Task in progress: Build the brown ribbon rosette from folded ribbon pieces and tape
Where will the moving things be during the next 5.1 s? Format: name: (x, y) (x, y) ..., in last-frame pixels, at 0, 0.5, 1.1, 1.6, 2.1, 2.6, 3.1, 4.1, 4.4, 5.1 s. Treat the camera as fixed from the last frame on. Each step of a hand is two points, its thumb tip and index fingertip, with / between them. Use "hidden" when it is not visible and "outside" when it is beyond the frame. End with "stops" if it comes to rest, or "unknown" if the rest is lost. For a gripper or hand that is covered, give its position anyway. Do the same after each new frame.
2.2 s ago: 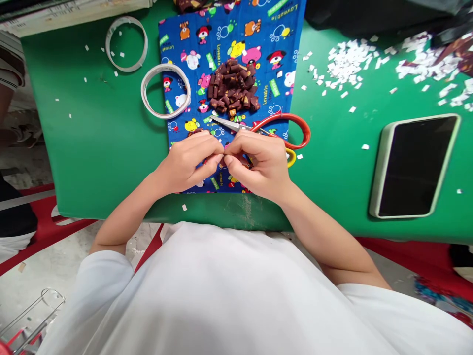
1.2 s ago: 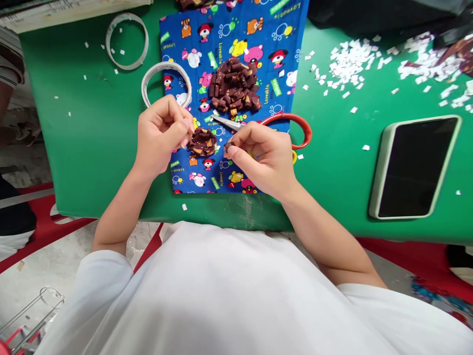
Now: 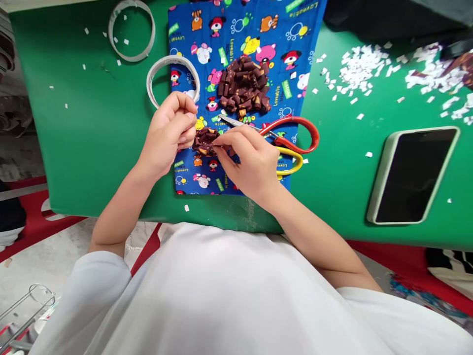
red and yellow scissors: (272, 138) (272, 138) (272, 138) (272, 138) (272, 138) (272, 138) (272, 138) (253, 138) (250, 137) (255, 130)
white tape roll: (173, 84) (173, 84) (173, 84) (173, 84) (173, 84) (173, 84) (173, 84) (173, 84) (170, 85) (202, 95)
left hand: (197, 106)/(198, 117) (200, 113)/(193, 120) (196, 121)/(193, 119) (197, 122)/(194, 120) (198, 124)/(196, 121) (197, 123)/(196, 119) (199, 122)/(193, 118) (180, 88)/(172, 97) (181, 112)/(180, 112) (202, 122)/(197, 129)
right hand: (220, 145)/(210, 149) (213, 150)/(208, 156) (215, 150)/(209, 156) (218, 148)/(207, 145) (214, 149)/(212, 150) (210, 158)/(209, 151) (212, 158)/(211, 150) (273, 146)/(273, 141) (274, 134)/(265, 136) (244, 139)/(264, 128)

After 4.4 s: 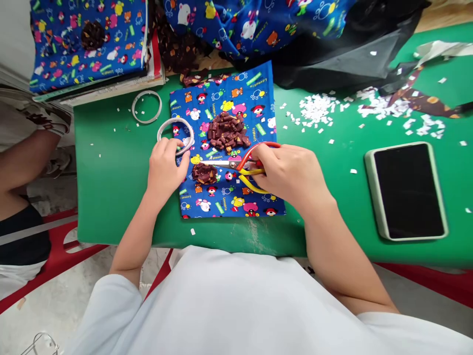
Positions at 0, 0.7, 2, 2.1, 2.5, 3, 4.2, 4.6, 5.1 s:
white tape roll: (176, 136) (197, 144) (196, 143) (196, 143) (195, 142) (177, 140) stops
left hand: (185, 153)/(184, 153) (198, 162)/(195, 166) (199, 161)/(195, 166) (199, 161)/(195, 166) (198, 160)/(195, 165) (190, 153)/(188, 155) (197, 158)/(196, 161) stops
right hand: (261, 163)/(255, 165) (236, 169)/(251, 160) (231, 169)/(259, 171) (231, 169)/(260, 171) (232, 168)/(263, 172) (236, 164)/(261, 171) (232, 167)/(259, 172) (239, 163)/(259, 170) (244, 168)/(253, 164)

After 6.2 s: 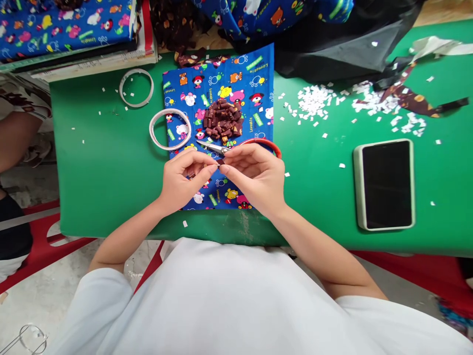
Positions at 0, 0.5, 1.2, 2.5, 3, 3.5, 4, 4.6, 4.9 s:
folded brown ribbon piece: (221, 163) (218, 162) (217, 164) (218, 173) stops
left hand: (218, 166)/(215, 169) (219, 164)/(214, 169) (222, 165)/(212, 170) (216, 175)/(215, 183) (212, 175)/(212, 184) (214, 174)/(213, 182) (218, 177)/(217, 182) (216, 174)/(215, 185) (216, 176)/(213, 185)
right hand: (217, 169)/(225, 161) (217, 167)/(217, 165) (218, 169)/(215, 178) (218, 173)/(221, 185) (218, 174)/(217, 181) (221, 175)/(222, 183) (223, 175)/(225, 185) stops

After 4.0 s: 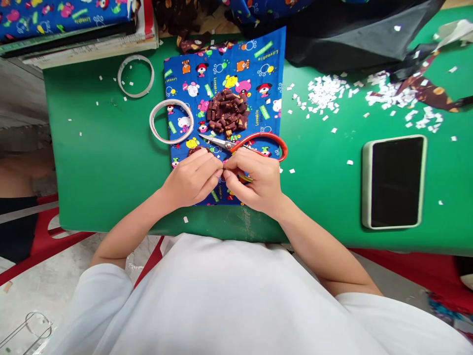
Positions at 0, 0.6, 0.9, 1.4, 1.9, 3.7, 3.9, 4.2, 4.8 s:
left hand: (221, 172)/(219, 178) (219, 169)/(217, 180) (219, 171)/(216, 181) (223, 169)/(209, 181) (211, 169)/(198, 163) unknown
right hand: (226, 171)/(228, 181) (225, 170)/(226, 182) (226, 173)/(229, 184) (228, 172)/(235, 181) (227, 170)/(235, 177) (231, 163)/(225, 163) (232, 160)/(227, 161) (234, 157)/(232, 159) (221, 173)/(217, 180)

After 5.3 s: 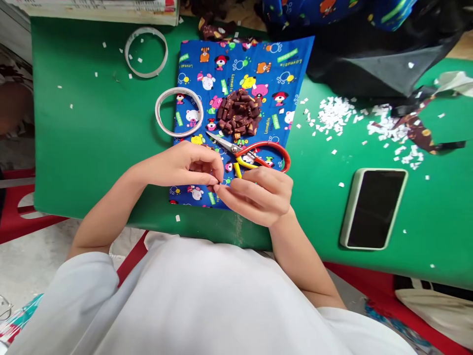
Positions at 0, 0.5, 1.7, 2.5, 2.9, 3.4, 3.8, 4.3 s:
white tape roll: (179, 111) (179, 111) (179, 111) (181, 111) (181, 108) (203, 98) (215, 108) (216, 108)
folded brown ribbon piece: (212, 187) (200, 156) (204, 160) hidden hidden hidden hidden hidden
left hand: (217, 184)/(219, 186) (200, 159)/(197, 157) (201, 159)/(198, 161) (188, 130)/(184, 128) (188, 132)/(186, 131) (199, 127)/(192, 123) (205, 137)/(202, 116) (204, 139)/(206, 125)
right hand: (221, 187)/(216, 193) (219, 186)/(214, 191) (207, 173)/(207, 160) (234, 166)/(235, 161) (256, 170)/(256, 162) (252, 161)/(256, 157) (241, 160)/(256, 159) (241, 160)/(253, 151)

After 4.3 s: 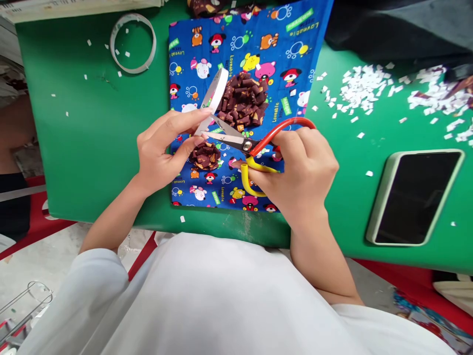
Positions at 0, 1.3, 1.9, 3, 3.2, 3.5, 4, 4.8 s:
white tape roll: (211, 102) (211, 102) (208, 99) (174, 98) stops
folded brown ribbon piece: hidden hidden hidden (256, 114) (273, 111) (224, 150) (221, 151) (222, 154)
left hand: (200, 137)/(202, 120) (200, 141)/(212, 124) (197, 140)/(211, 133) (194, 139)/(202, 134) (198, 139)/(204, 137) (218, 160)/(219, 140) (217, 158)/(209, 140) (221, 162)/(214, 140)
right hand: (244, 156)/(258, 144) (251, 151)/(263, 162) (251, 152)/(266, 164) (239, 157)/(242, 129) (250, 151)/(250, 121) (235, 185)/(220, 155) (221, 194)/(207, 162) (225, 186)/(212, 163)

